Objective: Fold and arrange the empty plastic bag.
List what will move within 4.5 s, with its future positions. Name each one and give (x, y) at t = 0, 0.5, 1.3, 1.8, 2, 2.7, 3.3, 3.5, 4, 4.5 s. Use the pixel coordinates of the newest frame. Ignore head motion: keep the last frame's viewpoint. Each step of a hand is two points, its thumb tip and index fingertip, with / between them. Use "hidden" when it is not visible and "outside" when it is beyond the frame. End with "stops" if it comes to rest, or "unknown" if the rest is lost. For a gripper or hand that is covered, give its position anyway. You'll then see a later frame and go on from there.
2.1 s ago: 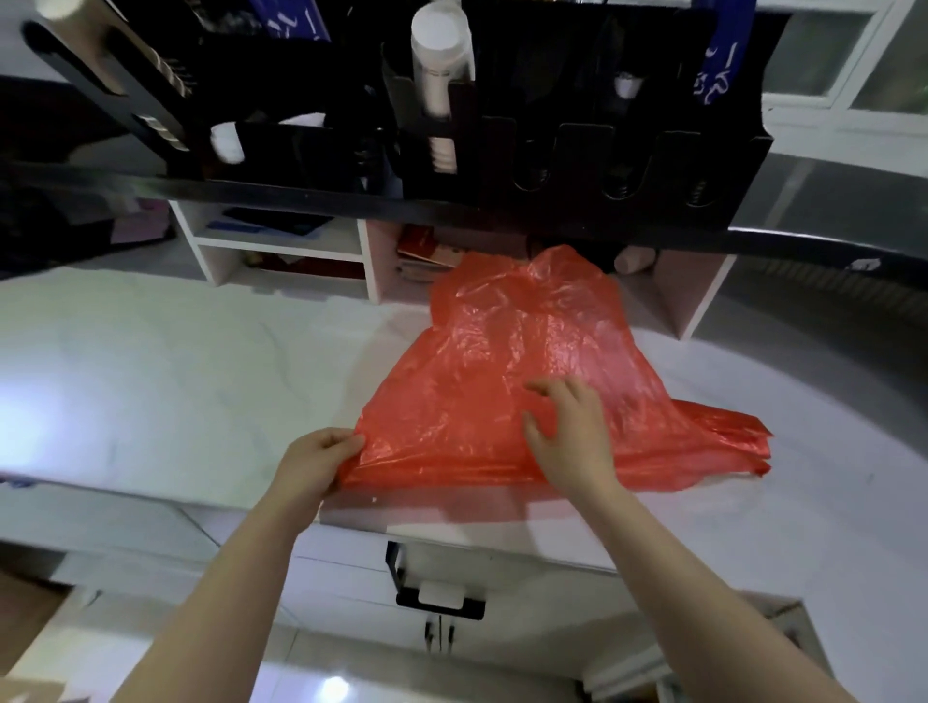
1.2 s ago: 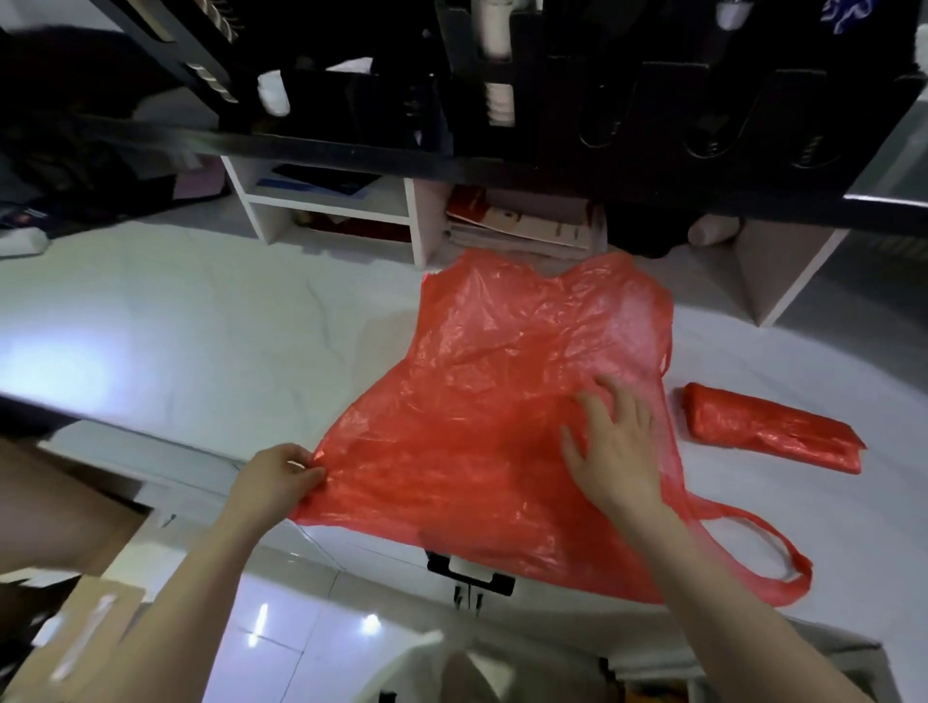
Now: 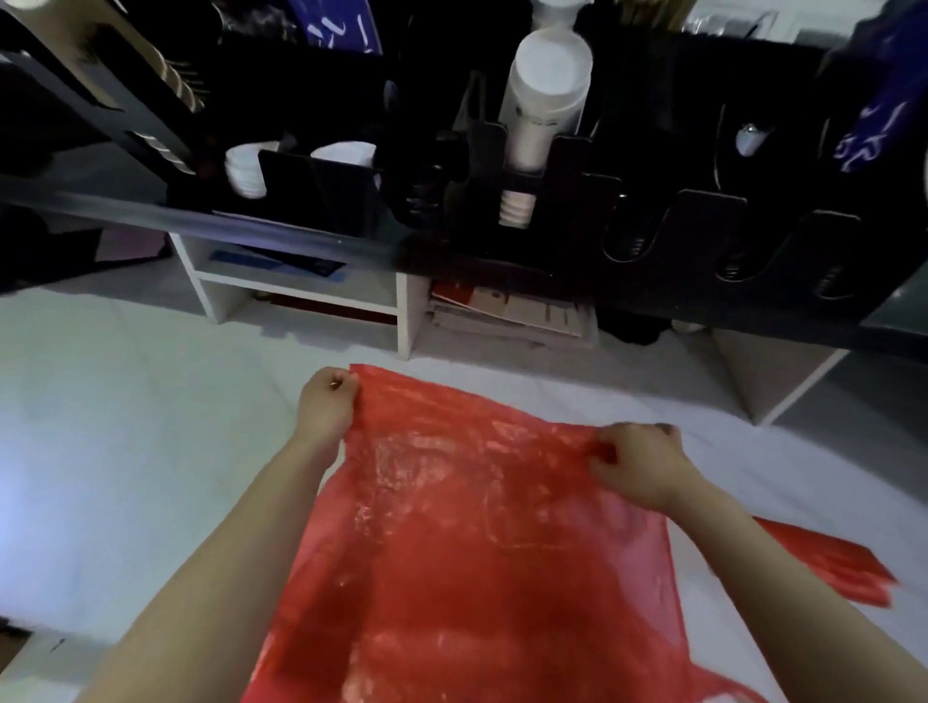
red plastic bag with loop handles: (486, 558) (408, 549) (389, 532) (416, 502) (420, 495) (426, 484) (429, 497) (432, 494) (440, 485) (438, 483)
left hand: (350, 375)/(354, 390) (251, 360)/(258, 367) (214, 352)/(225, 363) (274, 317)/(283, 325) (291, 318)/(298, 334) (346, 302)/(351, 313) (311, 339)/(307, 347) (310, 341)/(308, 348) (308, 348)/(312, 353) (340, 352)/(342, 336)
right hand: (586, 453)/(586, 454) (571, 495)/(570, 465) (638, 453)/(636, 448) (702, 431)/(699, 420) (703, 434)/(696, 428) (448, 387)/(462, 381) (527, 426)/(528, 435) (548, 434)/(558, 447) (576, 416)/(590, 434) (573, 406)/(575, 409)

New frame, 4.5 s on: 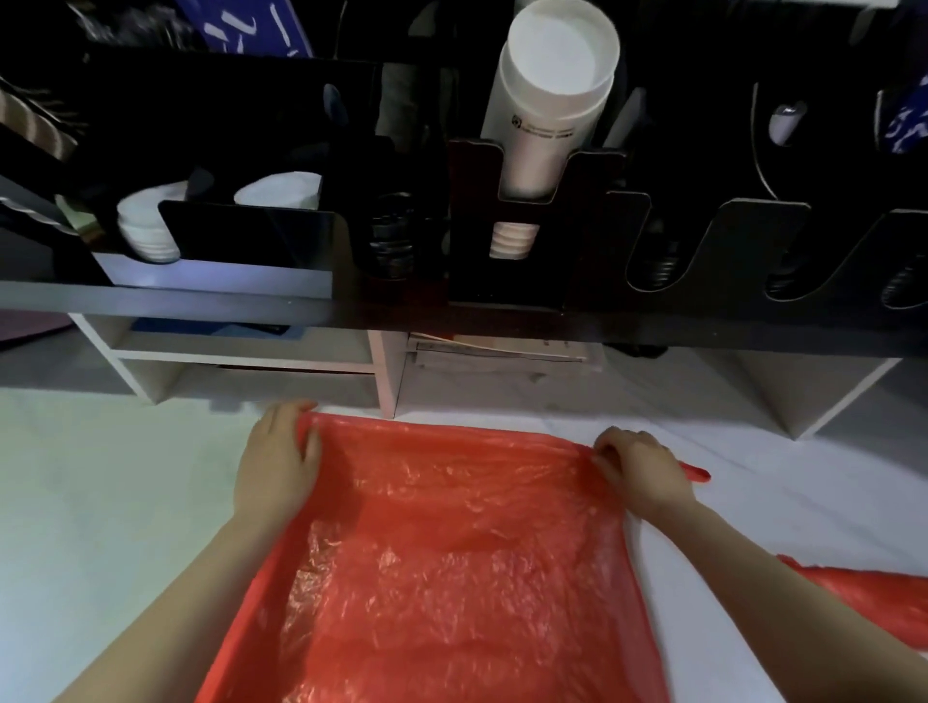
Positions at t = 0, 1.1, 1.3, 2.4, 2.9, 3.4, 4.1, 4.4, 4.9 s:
red plastic bag with loop handles: (452, 580) (437, 578) (443, 576) (455, 606) (447, 645) outside outside outside outside
left hand: (310, 430)/(310, 409) (351, 455)/(330, 408) (288, 478)/(264, 434) (228, 662)/(186, 596) (228, 684)/(187, 613) outside/(171, 701) outside outside outside
right hand: (596, 453)/(598, 454) (488, 504)/(498, 446) (501, 493)/(521, 441) (355, 657)/(363, 565) outside outside outside outside outside

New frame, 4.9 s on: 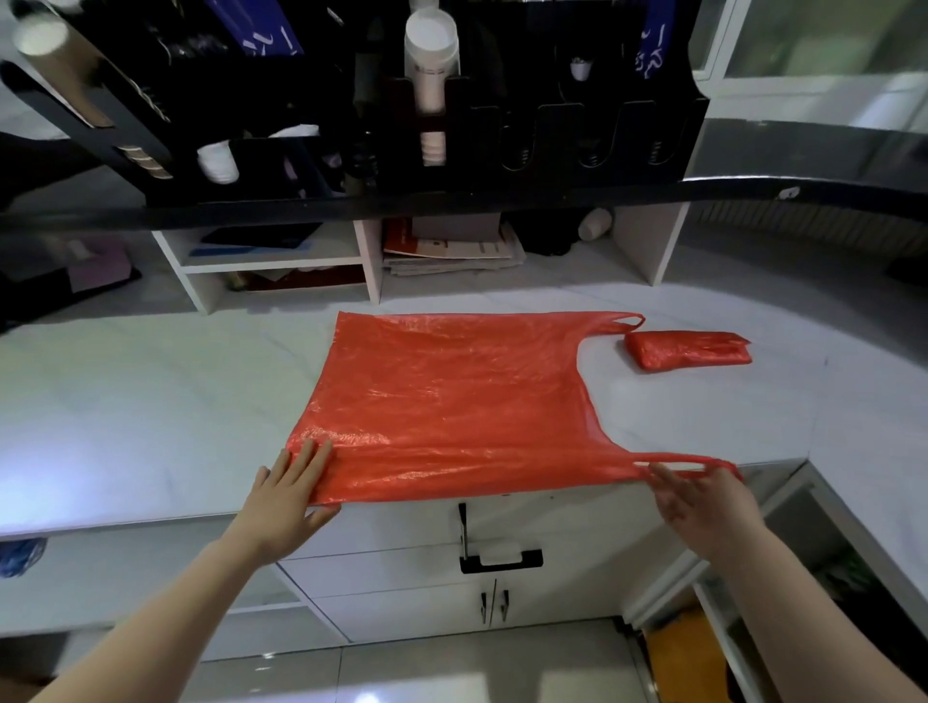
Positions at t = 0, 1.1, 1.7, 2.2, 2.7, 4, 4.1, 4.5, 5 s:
red plastic bag with loop handles: (457, 403) (479, 404) (446, 387) (418, 388) (397, 392) (432, 424) (431, 424) (421, 419) (423, 426)
left hand: (349, 499)/(308, 434) (353, 512)/(353, 448) (283, 433)/(297, 426) (243, 391)/(255, 390) (233, 399)/(246, 424) (262, 456)/(266, 472) (262, 450)/(269, 458) (239, 454)/(253, 457) (244, 461)/(247, 461)
right hand: (692, 458)/(664, 458) (565, 496)/(534, 451) (593, 428)/(575, 420) (553, 438)/(563, 429) (525, 423)/(528, 409) (571, 435)/(577, 452) (572, 428)/(575, 445) (552, 446)/(561, 441) (567, 436)/(567, 441)

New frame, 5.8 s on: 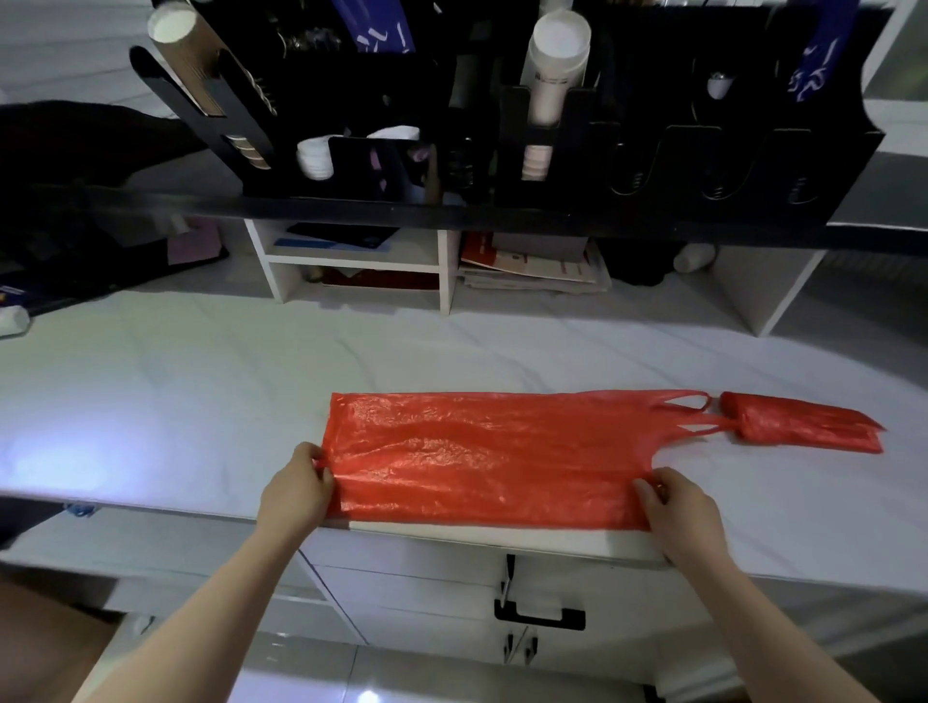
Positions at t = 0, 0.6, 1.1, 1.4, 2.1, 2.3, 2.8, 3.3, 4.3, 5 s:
red plastic bag with loop handles: (493, 458) (488, 449) (482, 437) (475, 432) (474, 434) (472, 432) (488, 439) (487, 433) (498, 416) (530, 421)
left hand: (321, 469)/(317, 458) (331, 436)/(334, 437) (322, 441)/(329, 416) (368, 401)/(366, 378) (383, 408)/(372, 377) (383, 408)/(371, 376) (385, 409)/(374, 377) (391, 410)/(377, 378) (414, 397)/(390, 371) (435, 444)/(444, 408)
right hand: (639, 479)/(642, 489) (632, 467)/(641, 487) (621, 475)/(625, 473) (616, 463)/(614, 460) (621, 444)/(628, 461) (571, 424)/(590, 394) (593, 414)/(622, 390) (435, 420)/(445, 378) (510, 439)/(534, 428) (528, 477)/(555, 434)

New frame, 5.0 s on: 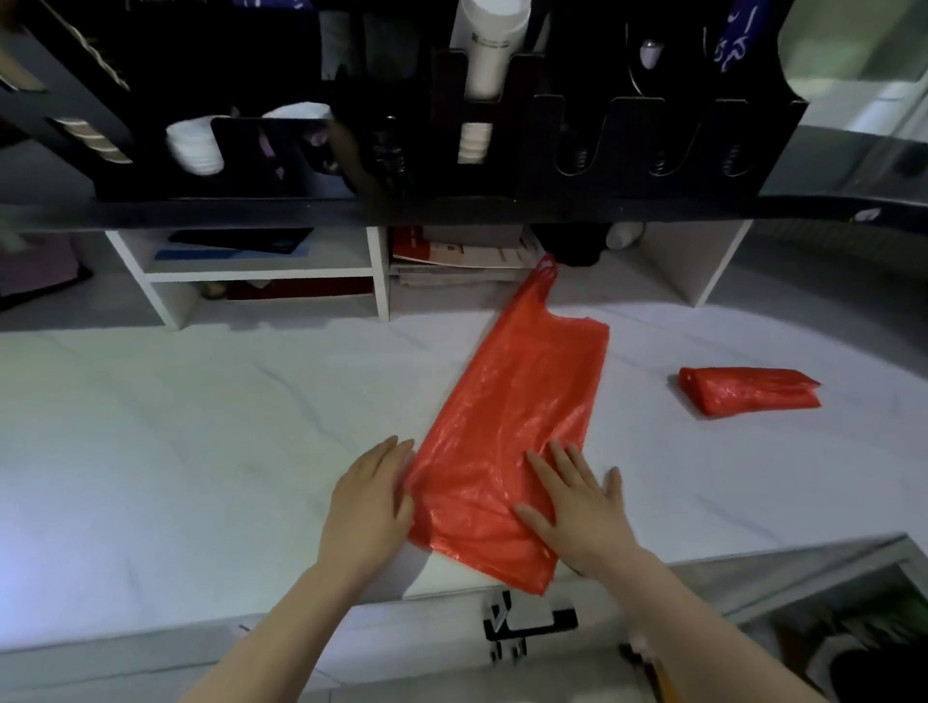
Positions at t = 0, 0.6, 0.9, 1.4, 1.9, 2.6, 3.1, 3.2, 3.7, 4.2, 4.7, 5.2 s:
red plastic bag with loop handles: (508, 435) (609, 450) (631, 450) (634, 454) (582, 465) (569, 456) (575, 451) (569, 453) (571, 473) (613, 456) (639, 445) (643, 446)
left hand: (407, 483)/(408, 437) (565, 526)/(534, 465) (594, 528)/(561, 473) (562, 538)/(574, 484) (469, 531)/(478, 485) (474, 516)/(487, 492) (461, 521)/(480, 487) (454, 537)/(479, 489) (445, 535)/(477, 483) (530, 585)/(581, 521) (582, 584)/(609, 505) (573, 591)/(620, 537)
right hand: (515, 498)/(533, 442) (665, 652)/(629, 519) (694, 578)/(682, 513) (698, 575)/(669, 504) (659, 492)/(612, 455) (519, 414)/(502, 384) (563, 386)/(551, 368) (600, 405)/(590, 393) (614, 632)/(599, 550) (706, 545)/(667, 508) (733, 548)/(723, 479) (740, 554)/(711, 508)

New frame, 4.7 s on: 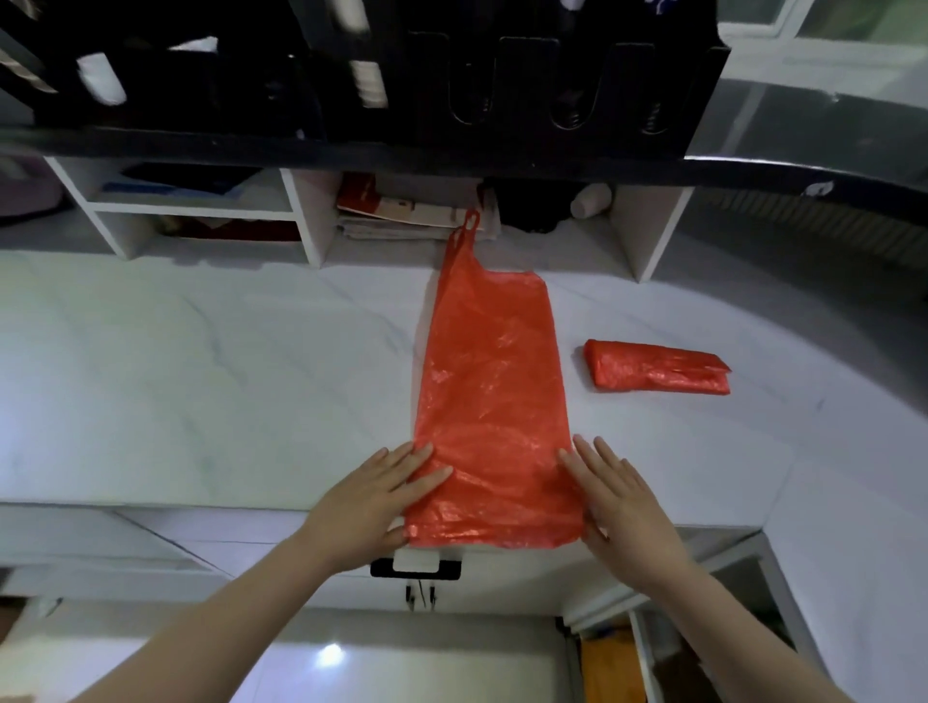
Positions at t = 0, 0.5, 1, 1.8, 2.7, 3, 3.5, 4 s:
red plastic bag with loop handles: (493, 403) (501, 406) (498, 381) (503, 385) (506, 385) (502, 388) (502, 404) (492, 399)
left hand: (413, 525)/(446, 455) (404, 530)/(455, 488) (427, 485)/(434, 486) (435, 442)/(426, 452) (511, 525)/(511, 451) (502, 529)/(514, 456) (440, 508)/(457, 484) (442, 506)/(452, 461)
right hand: (568, 515)/(561, 444) (574, 521)/(555, 473) (573, 474)/(577, 485) (575, 451)/(579, 445) (517, 519)/(531, 438) (540, 512)/(538, 441) (584, 527)/(570, 485) (569, 504)/(554, 464)

